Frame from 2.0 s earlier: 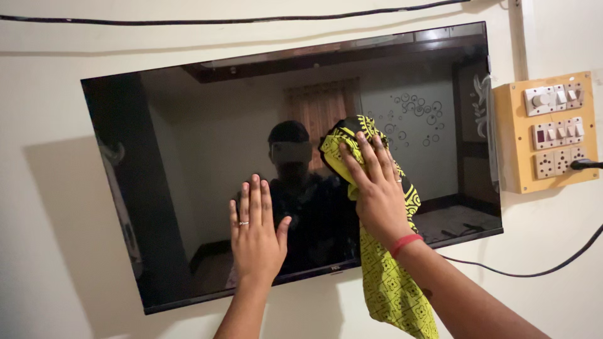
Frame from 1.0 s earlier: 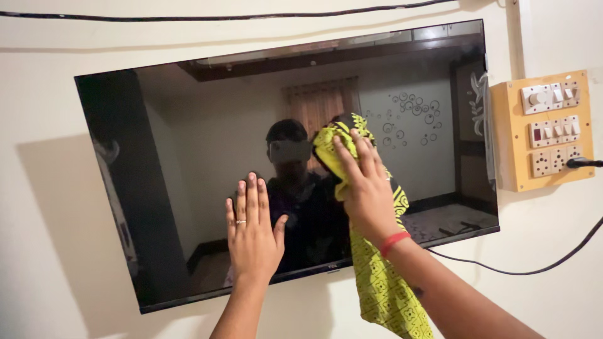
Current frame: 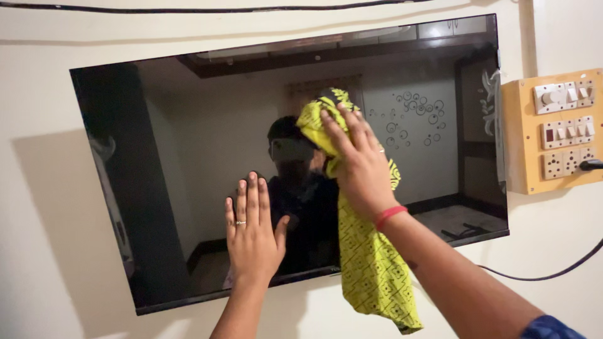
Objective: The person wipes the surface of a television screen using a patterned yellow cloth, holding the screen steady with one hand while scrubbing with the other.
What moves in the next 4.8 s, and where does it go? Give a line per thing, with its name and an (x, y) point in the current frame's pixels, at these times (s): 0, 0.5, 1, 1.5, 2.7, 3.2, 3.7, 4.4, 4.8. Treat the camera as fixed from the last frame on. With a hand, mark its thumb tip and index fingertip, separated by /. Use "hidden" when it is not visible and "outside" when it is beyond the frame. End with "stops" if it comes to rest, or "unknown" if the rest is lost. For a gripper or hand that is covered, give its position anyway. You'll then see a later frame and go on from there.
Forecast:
yellow cloth with black pattern: (363, 212) (413, 188) (373, 187) (312, 184) (464, 192) (463, 257) (432, 196) (315, 198) (380, 146)
left hand: (288, 216)/(258, 180) (288, 215)/(259, 181) (287, 216)/(257, 181) (286, 217)/(256, 183) (284, 217)/(255, 182) (284, 216)/(255, 182) (295, 226)/(265, 187) (302, 277)/(267, 226) (267, 266)/(274, 228)
right hand: (348, 161)/(324, 114) (427, 127)/(426, 73) (365, 129)/(357, 75) (283, 129)/(255, 86) (483, 120)/(504, 82) (487, 209)/(519, 179) (423, 136)/(440, 90) (284, 174)/(259, 137) (386, 52)/outside

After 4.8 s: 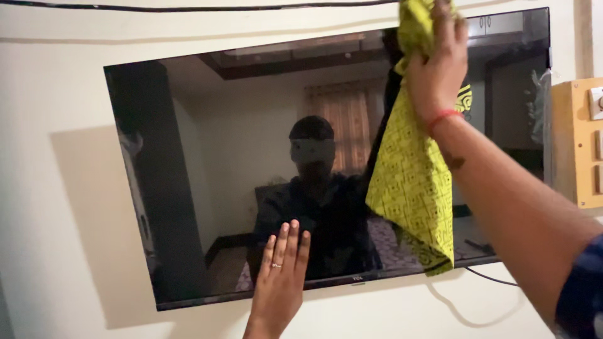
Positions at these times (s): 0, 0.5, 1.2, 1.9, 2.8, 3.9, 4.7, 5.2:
yellow cloth with black pattern: (416, 151) (305, 138) (346, 138) (489, 130) (305, 159) (317, 219) (332, 240) (328, 216)
left hand: (294, 267)/(303, 230) (301, 265)/(301, 231) (292, 269)/(300, 230) (288, 268)/(302, 227) (287, 266)/(296, 230) (335, 289)/(291, 234) (338, 221)/(284, 194) (328, 206)/(310, 185)
right hand: (427, 53)/outside (255, 50)/(246, 10) (311, 34)/(301, 10) (484, 19)/(489, 4) (244, 67)/(239, 43) (262, 175)/(227, 159) (303, 202)/(291, 155) (353, 127)/(350, 117)

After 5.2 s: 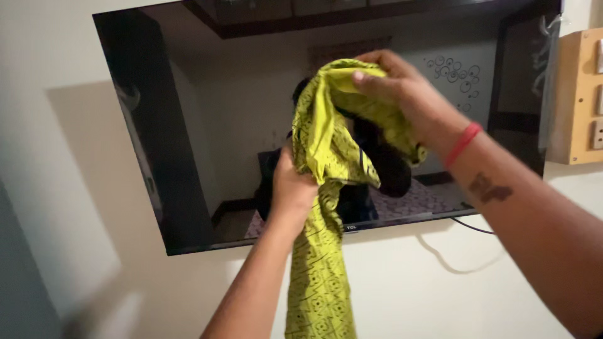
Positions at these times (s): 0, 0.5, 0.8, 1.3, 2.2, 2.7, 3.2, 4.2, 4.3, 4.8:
yellow cloth with black pattern: (330, 169) (365, 185) (398, 219) (341, 182) (344, 193) (372, 194) (360, 203) (389, 181) (384, 181) (367, 175)
left hand: (329, 160)/(312, 140) (346, 180)/(359, 159) (344, 141)/(361, 153) (311, 105)/(340, 115) (194, 92)/(228, 98) (216, 105)/(213, 106) (234, 116)/(221, 96) (306, 90)/(302, 73) (303, 99)/(302, 82) (269, 92)/(257, 79)
right hand: (356, 79)/(353, 70) (393, 63)/(389, 58) (346, 118)/(338, 95) (369, 104)/(355, 135) (459, 57)/(440, 63) (484, 23)/(484, 47) (461, 59)/(452, 66) (369, 85)/(346, 35) (369, 87)/(346, 41) (372, 77)/(355, 42)

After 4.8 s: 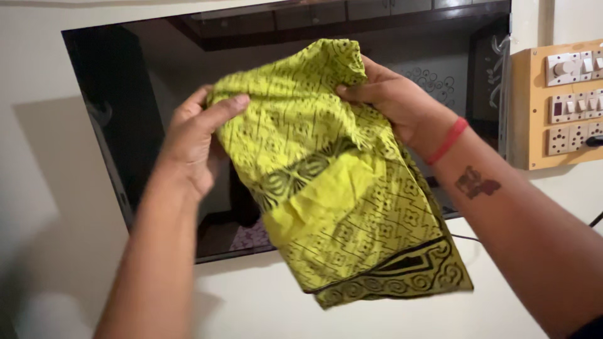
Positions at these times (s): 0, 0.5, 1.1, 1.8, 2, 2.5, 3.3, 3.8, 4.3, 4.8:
yellow cloth with black pattern: (339, 179) (327, 193) (321, 173) (323, 172) (336, 158) (311, 126) (353, 70) (291, 94) (295, 34) (414, 28)
left hand: (244, 103)/(234, 91) (293, 145)/(310, 151) (256, 103)/(269, 89) (240, 125)/(295, 135) (302, 162)/(301, 153) (283, 137)/(280, 133) (336, 254)/(310, 169) (310, 226)/(321, 189) (300, 222)/(320, 187) (301, 225)/(318, 187)
right hand: (340, 89)/(324, 58) (339, 72)/(325, 84) (361, 92)/(337, 19) (343, 105)/(336, 99) (349, 93)/(332, 103) (383, 78)/(336, 98) (313, 126)/(325, 76) (263, 154)/(255, 91) (251, 85)/(253, 15) (377, 26)/outside

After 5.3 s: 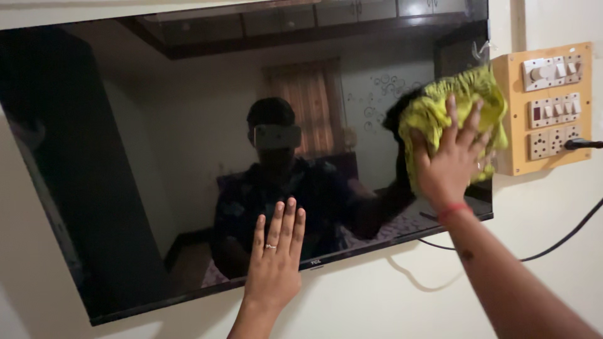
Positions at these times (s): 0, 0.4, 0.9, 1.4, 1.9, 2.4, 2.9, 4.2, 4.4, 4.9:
yellow cloth with black pattern: (452, 127) (465, 192) (345, 188) (459, 181) (385, 201) (363, 219) (454, 201) (358, 83) (269, 92) (173, 101)
left hand: (283, 250)/(299, 208) (286, 249)/(299, 207) (293, 252)/(292, 209) (282, 250)/(292, 206) (284, 257)/(290, 206) (283, 264)/(286, 211) (277, 262)/(282, 211) (281, 247)/(288, 204) (289, 247)/(293, 209) (309, 246)/(308, 212)
right hand: (413, 133)/(451, 99) (428, 189)/(470, 168) (324, 234)/(322, 186) (427, 207)/(448, 164) (346, 242)/(368, 193) (356, 253)/(338, 223) (439, 244)/(434, 199) (330, 116)/(345, 61) (234, 143)/(245, 84) (172, 161)/(130, 100)

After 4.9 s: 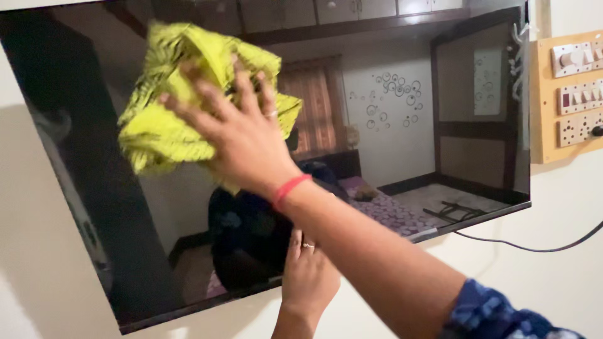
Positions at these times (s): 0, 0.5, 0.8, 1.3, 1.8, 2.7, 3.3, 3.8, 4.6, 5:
yellow cloth with black pattern: (205, 99) (387, 32) (490, 21) (345, 36) (300, 42) (517, 108) (447, 190) (365, 189) (318, 225) (208, 264)
left hand: (340, 247)/(337, 213) (320, 253)/(334, 208) (316, 255)/(330, 208) (316, 259)/(330, 209) (320, 260)/(330, 208) (319, 257)/(327, 205) (339, 267)/(328, 203) (380, 263)/(406, 212) (339, 266)/(341, 222) (258, 304)/(228, 250)
right hand: (202, 162)/(163, 99) (353, 45)/outside (460, 8)/outside (323, 54)/outside (271, 90)/(269, 25) (490, 129)/(499, 112) (416, 218)/(437, 187) (354, 239)/(357, 198) (409, 199)/(426, 162) (411, 199)/(428, 163)

